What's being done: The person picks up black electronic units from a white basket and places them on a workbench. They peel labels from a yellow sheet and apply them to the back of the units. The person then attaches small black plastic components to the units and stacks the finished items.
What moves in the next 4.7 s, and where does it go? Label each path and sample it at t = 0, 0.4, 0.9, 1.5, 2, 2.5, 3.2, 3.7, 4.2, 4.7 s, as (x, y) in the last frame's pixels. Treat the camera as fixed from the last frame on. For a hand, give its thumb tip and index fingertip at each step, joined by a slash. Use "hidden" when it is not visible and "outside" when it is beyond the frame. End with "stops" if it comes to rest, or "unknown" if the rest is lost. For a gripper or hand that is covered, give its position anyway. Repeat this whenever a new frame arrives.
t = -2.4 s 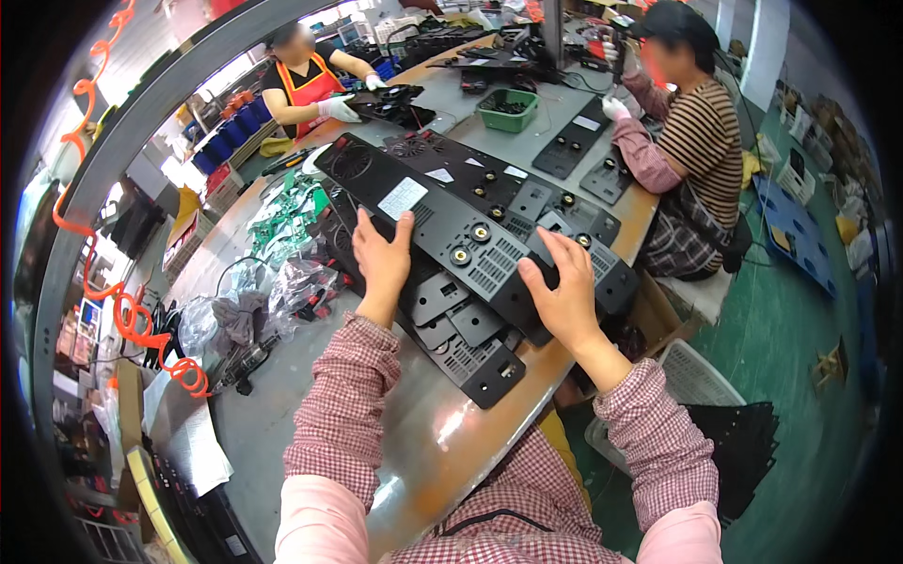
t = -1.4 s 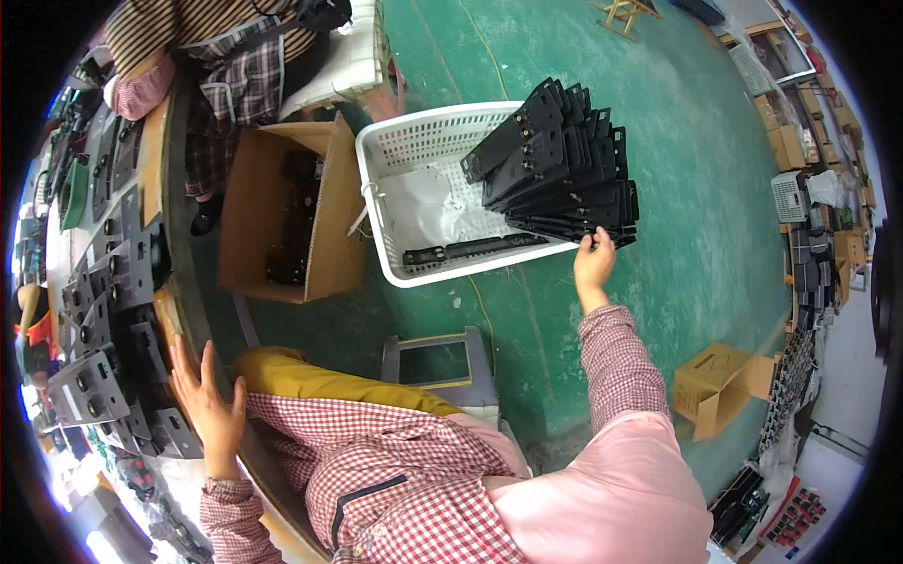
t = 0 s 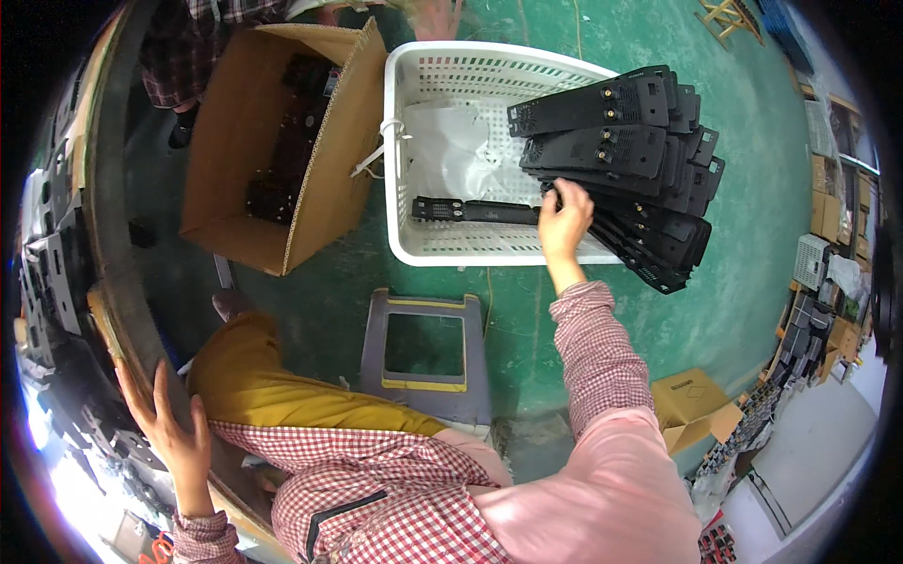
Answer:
long black vented panel: (593, 151) (597, 149) (597, 152) (597, 156) (591, 152) (594, 160) (592, 161) hidden (201, 549) (219, 540)
left hand: (181, 401)/(157, 363) (181, 400)/(156, 362) (188, 400)/(159, 361) (206, 401)/(174, 362) (211, 392)/(179, 356) (211, 388)/(180, 355) (212, 357)/(175, 326) outside/(494, 550) (224, 559)/(211, 531) (242, 538)/(234, 524)
right hand: (547, 194)/(557, 182) (645, 159)/(671, 158) (639, 152)/(665, 157) (635, 162)/(660, 162) (612, 148)/(629, 146) (602, 158)/(617, 163) (713, 176)/(725, 178) unknown

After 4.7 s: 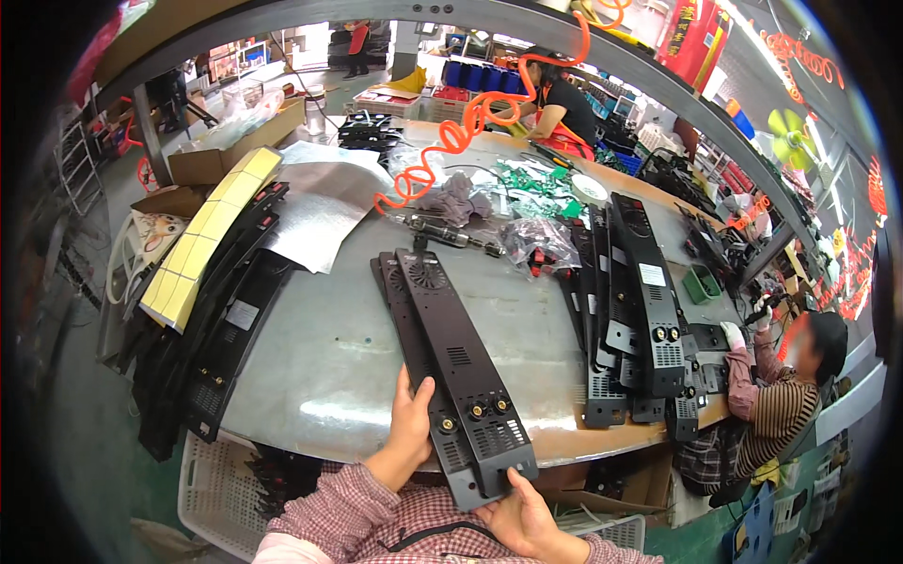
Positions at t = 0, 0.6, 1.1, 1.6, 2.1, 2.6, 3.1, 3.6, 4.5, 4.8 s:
long black vented panel: (460, 360) (432, 358) (504, 370) (486, 367) (484, 369) (486, 370) (480, 363) stops
long black vented panel: (423, 369) (398, 364) (432, 373) (365, 363) (377, 366) (383, 366) (376, 356) stops
long black vented panel: (384, 289) (388, 300) (410, 315) (429, 370) stops
yellow label sheet: (207, 233) (207, 233) (207, 233) (207, 233) (207, 233) (207, 233) (216, 219) (398, 288) (421, 446) (387, 428)
silver printed label: hidden hidden hidden hidden hidden hidden hidden hidden (439, 461) (403, 444)
left hand: (432, 378)/(422, 357) (408, 382)/(399, 349) (420, 385)/(412, 348) (344, 375)/(341, 345) (369, 392)/(357, 353) (383, 401)/(371, 363) (207, 275)/(194, 238) (284, 405)/(302, 395) (360, 437)/(361, 437) (340, 404)/(347, 408)
right hand: (507, 468)/(477, 472) (409, 430)/(452, 381) (474, 434)/(514, 392) (458, 434)/(490, 398) (469, 434)/(492, 406) (492, 433)/(507, 412) (506, 425)/(514, 406) (448, 460)/(454, 424) (494, 460)/(496, 429) (422, 439)/(401, 406)

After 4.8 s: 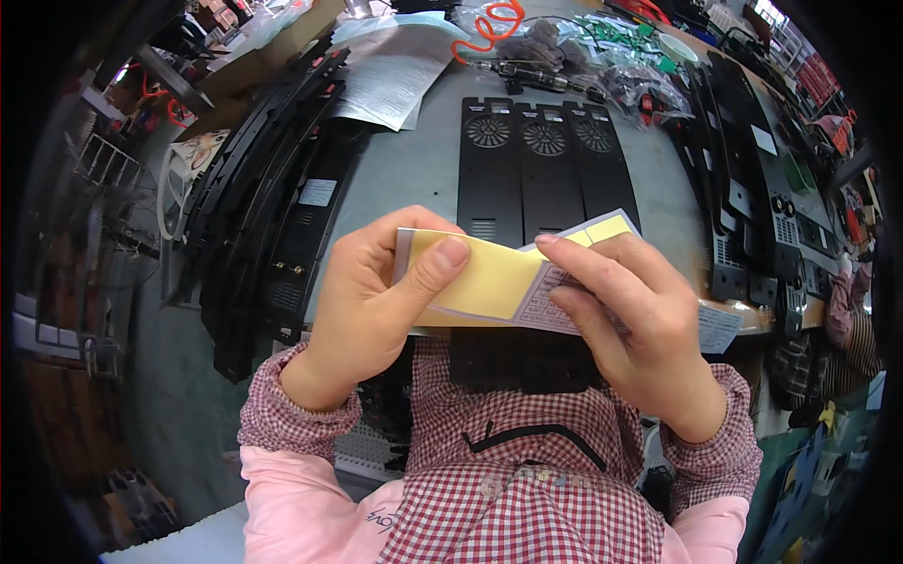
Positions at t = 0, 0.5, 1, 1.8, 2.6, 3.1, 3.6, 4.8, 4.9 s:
yellow label sheet: (522, 282) (428, 363) (498, 345) (510, 342) (537, 328) (527, 324) (366, 196) (379, 200) (379, 200)
silver printed label: (553, 299) (501, 378) (505, 270) (536, 185) (542, 174) (563, 189) (547, 188) (487, 195) (487, 195)
silver printed label: hidden hidden hidden (560, 275) (559, 242) (508, 229) hidden hidden hidden
left hand: (465, 246)/(470, 257) (336, 255)/(383, 285) (453, 232)/(457, 240) (447, 240)/(451, 234) (476, 333)/(481, 275) (456, 250)/(444, 231) (299, 167)/(297, 140) (468, 214)/(461, 216) (468, 214)/(460, 216)
right hand: (570, 293)/(549, 242) (566, 371)/(543, 324) (512, 256)/(509, 249) (551, 168)/(547, 162) (554, 162)/(545, 147) (579, 174)/(569, 153) (561, 182)/(550, 160) (510, 200)/(520, 157) (510, 201)/(519, 157)

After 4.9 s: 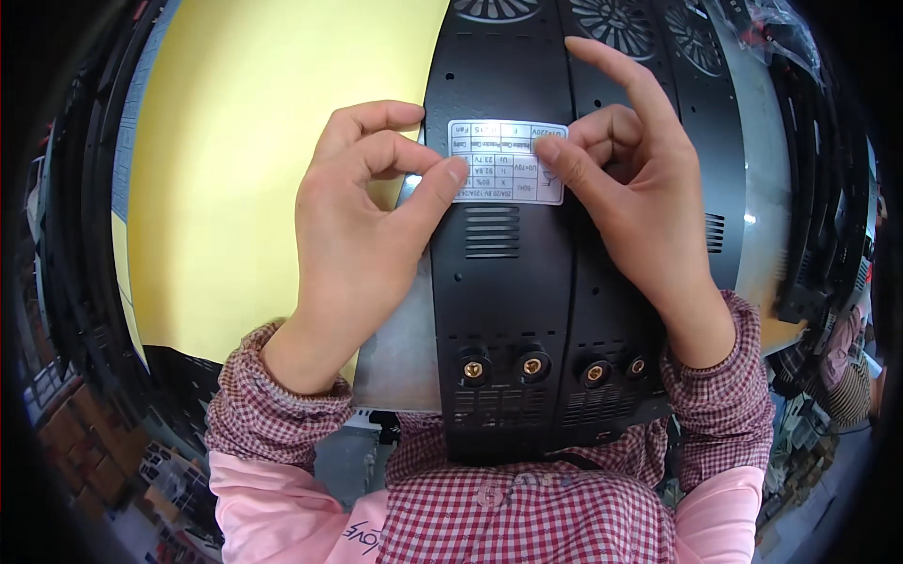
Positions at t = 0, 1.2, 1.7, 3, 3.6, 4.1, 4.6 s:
yellow label sheet: (261, 176) (261, 176) (261, 176) (261, 176) (261, 176) (294, 184) (284, 248)
left hand: (452, 170)/(435, 170) (449, 175)/(429, 177) (451, 175)/(432, 177) (460, 201)/(431, 98) (213, 211)/(157, 169) (172, 200)/(165, 182) (146, 235)/(140, 223)
right hand: (547, 147)/(570, 51) (542, 153)/(559, 55) (548, 148)/(557, 52) (595, 103)/(608, 39) (499, 208)/(495, 141) (501, 227)/(500, 178) (547, 217)/(527, 177)

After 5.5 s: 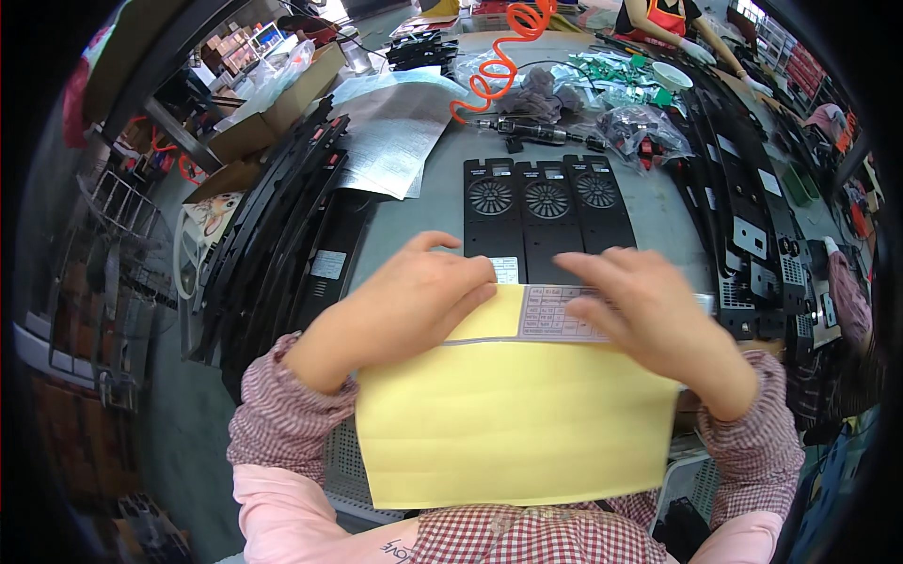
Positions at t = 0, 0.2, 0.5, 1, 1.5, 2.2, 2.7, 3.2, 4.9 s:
yellow label sheet: (515, 395) (527, 393) (523, 403) (523, 402) (527, 400) (538, 411) stops
silver printed label: (557, 313) (552, 326) (544, 328) (541, 316) (589, 257) (570, 269) (568, 253) (559, 261) (561, 271)
left hand: (483, 298)/(479, 295) (500, 297)/(498, 294) (502, 305)/(499, 307) (513, 297)/(501, 309) (525, 315)/(524, 301) (546, 294)/(533, 286) (536, 278)/(530, 280) (536, 281)/(530, 286) (534, 294)/(520, 298)
right hand: (577, 303)/(580, 284) (537, 312)/(532, 296) (532, 315)/(524, 299) (541, 322)/(539, 308) (604, 241)/(600, 232) (568, 273)/(556, 255) (573, 276)/(564, 237) (565, 271)/(566, 227) (578, 274)/(584, 230)

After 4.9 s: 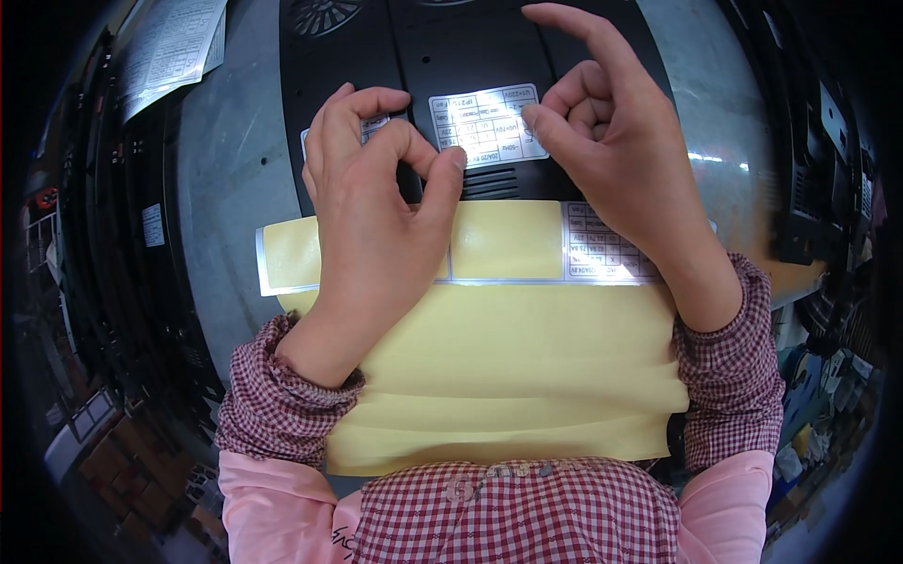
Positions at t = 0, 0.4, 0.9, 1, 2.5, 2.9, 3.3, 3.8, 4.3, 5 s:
yellow label sheet: (494, 336) (494, 336) (494, 336) (494, 336) (494, 336) (505, 345) (471, 346) (198, 224) (198, 199) (198, 199)
silver printed label: (604, 245) (604, 245) (604, 245) (604, 245) (604, 245) (611, 258) (610, 278) (765, 221) (661, 162) (610, 98)
right hand: (537, 117)/(541, 20) (538, 119)/(541, 26) (541, 120)/(541, 22) (542, 120)/(542, 23) (618, 232)/(630, 189) (616, 251)/(601, 208) (633, 295)/(617, 283) (770, 206)/(775, 145) (665, 164)/(642, 88) (638, 93)/(646, 27)

